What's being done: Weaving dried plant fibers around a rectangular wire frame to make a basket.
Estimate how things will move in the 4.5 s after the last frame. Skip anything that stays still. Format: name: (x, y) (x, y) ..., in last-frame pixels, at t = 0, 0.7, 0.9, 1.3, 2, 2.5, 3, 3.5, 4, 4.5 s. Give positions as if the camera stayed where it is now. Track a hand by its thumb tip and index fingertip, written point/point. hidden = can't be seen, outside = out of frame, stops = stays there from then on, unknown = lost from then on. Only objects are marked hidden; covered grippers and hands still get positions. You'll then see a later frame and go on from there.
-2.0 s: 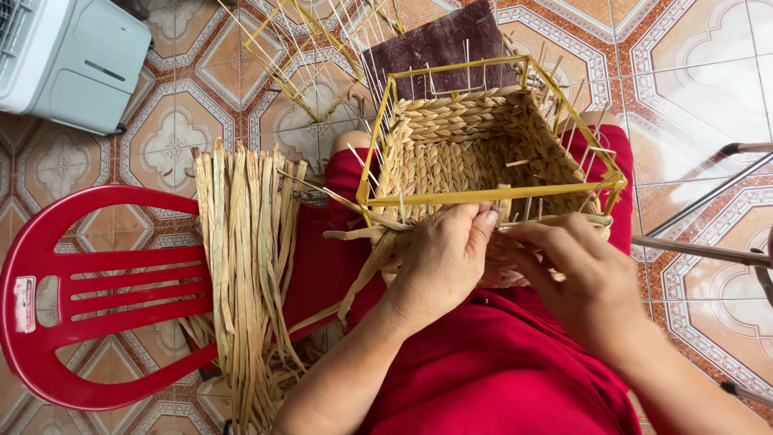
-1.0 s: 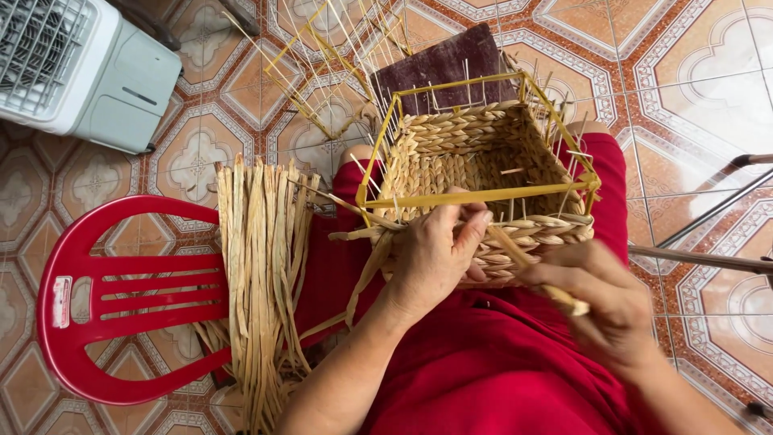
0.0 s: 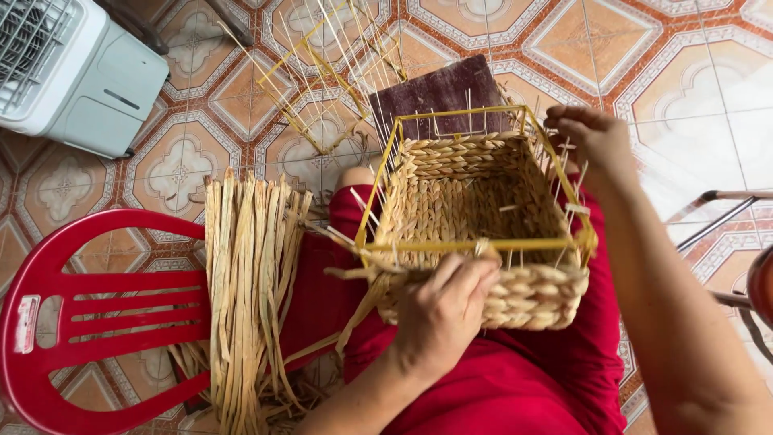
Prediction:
woven basket on yellow wire frame: (477, 220) (446, 219) (430, 214) (443, 211) (481, 185) (477, 197) (480, 200) (478, 195) (479, 190) (483, 190)
short dried fiber strand: (486, 250) (442, 297) (418, 290) (432, 287) (484, 178) (507, 223) (505, 230) (505, 210) (505, 191) (511, 212)
left hand: (492, 273)/(488, 268) (461, 302)/(455, 290) (440, 301)/(434, 295) (454, 292)/(448, 284) (487, 213)/(499, 197) (483, 238)/(497, 233) (495, 239)/(501, 243) (500, 235)/(502, 248) (505, 237)/(504, 233) (520, 250)/(510, 246)
right hand: (565, 120)/(554, 112) (518, 164)/(496, 145) (515, 173)/(497, 153) (512, 213)/(500, 196) (540, 266)/(531, 250) (585, 269)/(587, 263) (525, 211)/(489, 205) (510, 215)/(491, 208) (517, 177)/(487, 151) (510, 211)/(500, 202)

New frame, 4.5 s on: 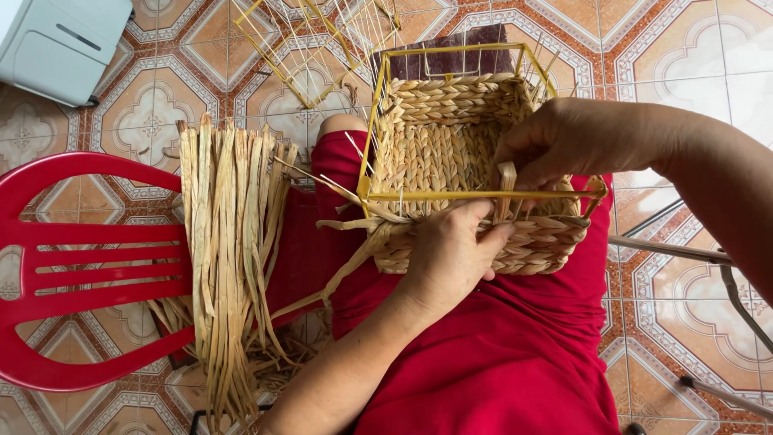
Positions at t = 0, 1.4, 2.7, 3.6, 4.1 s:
short dried fiber strand: (505, 187) (515, 192) (525, 232) (520, 211) (500, 189)
left hand: (512, 229)/(502, 224) (493, 207)/(489, 215) (494, 222)/(500, 209) (508, 214)/(521, 203) (510, 216)/(521, 209)
right hand: (504, 187)/(493, 176) (529, 248)/(537, 221) (507, 224)/(503, 204) (531, 243)/(546, 213) (538, 207)/(562, 201)

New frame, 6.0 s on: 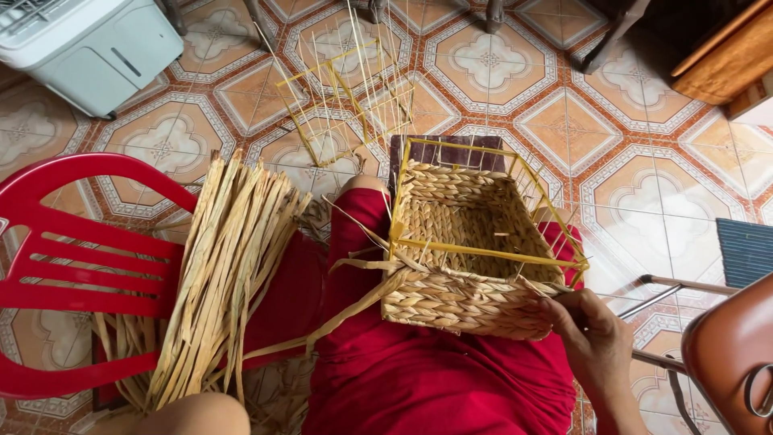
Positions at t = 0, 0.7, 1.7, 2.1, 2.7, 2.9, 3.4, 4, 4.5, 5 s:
woven basket on yellow wire frame: (473, 242) (477, 239) (446, 229) (440, 224) (440, 219) (443, 220) (449, 224) (478, 231) (457, 233) (452, 222)
short dried fiber strand: (543, 291) (547, 283) (535, 272) (535, 272) (535, 272) (535, 272) (535, 272) hidden hidden hidden
long twisted dried fiber strand: (329, 326) (329, 326) (329, 326) (329, 326) (265, 321) (300, 319) (382, 246) (382, 267) (448, 316) (431, 289)
left hand: outside/(585, 429) (449, 356)/(444, 321) (354, 251)/(351, 239) (370, 239)/(365, 234) (365, 263)/(352, 261) (382, 277)/(362, 264) (377, 242)/(372, 236) (338, 179)/(347, 167) (360, 194)/(358, 177) (462, 213)/(471, 209)
right hand: (546, 304)/(554, 310) (556, 299)/(559, 300) (448, 271)/(444, 256) (400, 247)/(396, 233) (402, 247)/(400, 241) (403, 246)/(402, 240) (392, 254)/(394, 244) (572, 229)/(593, 227) (570, 235)/(577, 223) (552, 225)/(554, 213)

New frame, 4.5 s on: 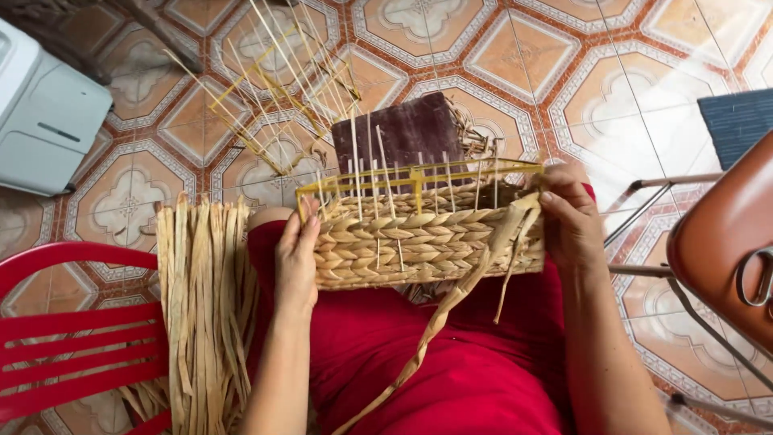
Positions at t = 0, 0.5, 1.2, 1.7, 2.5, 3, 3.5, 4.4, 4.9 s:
woven basket on yellow wire frame: (425, 230) (419, 218) (421, 212) (418, 215) (418, 209) (417, 213) (418, 208) (455, 230) (460, 231)
long twisted dried fiber strand: (441, 314) (420, 286) (404, 167) (336, 226) (310, 243) (316, 261) (334, 262) (423, 289) (425, 295)
left hand: (314, 220)/(311, 199) (418, 214)/(428, 205) (511, 177)/(494, 118) (456, 193)/(454, 189) (474, 188)/(482, 176) (479, 183)/(486, 172) (482, 189)/(471, 174) (279, 210)/(311, 204) (245, 252)/(246, 249)
right hand: (543, 198)/(547, 182) (522, 191)/(521, 179) (519, 182)/(513, 175) (529, 175)/(525, 173) (503, 197)/(500, 169) (511, 181)/(513, 176) (502, 188)/(494, 176) (559, 187)/(557, 192) unknown

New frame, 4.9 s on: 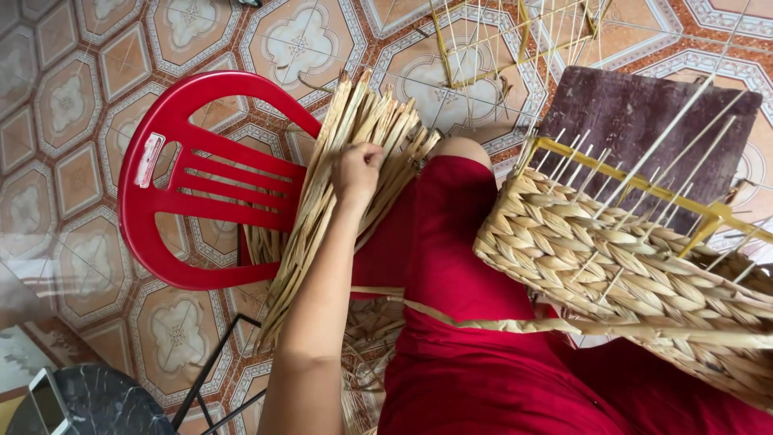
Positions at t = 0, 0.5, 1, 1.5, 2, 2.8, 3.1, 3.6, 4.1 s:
woven basket on yellow wire frame: (626, 267) (625, 267) (643, 248) (662, 247) (658, 243) (639, 242) (660, 243) (647, 248) (639, 248)
long twisted dried fiber strand: (543, 315) (537, 317) (479, 223) (706, 305) (662, 309) (731, 287) (714, 252) (755, 233) outside
long flat dried fiber strand: (338, 181) (365, 104) (737, 303) (572, 257) (558, 242) (694, 279) (610, 281) (717, 297) (589, 316)
left hand: (377, 155)/(379, 151) (370, 131)/(363, 110) (679, 302)/(709, 280) (766, 284)/(771, 277) outside/(772, 271) (697, 283)/(725, 259) (708, 262)/(708, 251) (723, 280)/(736, 244) (734, 264)/(747, 250)

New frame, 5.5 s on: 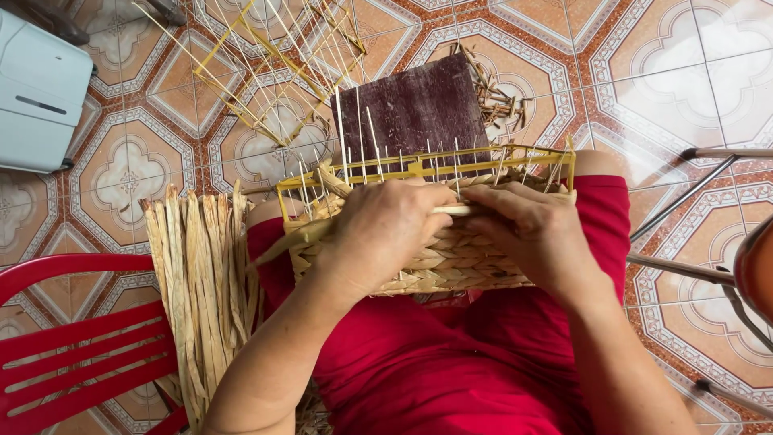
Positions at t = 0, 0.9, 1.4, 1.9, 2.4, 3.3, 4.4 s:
woven basket on yellow wire frame: (429, 224) (432, 224) (437, 222) (433, 225) (437, 223) (443, 226) (444, 226)
long twisted dried fiber strand: (332, 181) (339, 177) (342, 152) (340, 176) (325, 199) (422, 214) (404, 192)
long flat dried fiber strand: (302, 236) (242, 233) (304, 237) (401, 251) (345, 265) (338, 278) (402, 281)
left hand: (448, 224)/(448, 212) (467, 215)/(459, 198) (440, 214)/(416, 205) (382, 246)/(388, 237) (460, 225)/(450, 222) (377, 162)/(416, 179) (443, 212)/(448, 189)
right hand: (478, 220)/(473, 191) (491, 208)/(481, 197) (467, 225)/(468, 213) (489, 196)/(491, 195) (496, 195)/(498, 196) (479, 208)/(477, 198) (490, 197)/(489, 188)

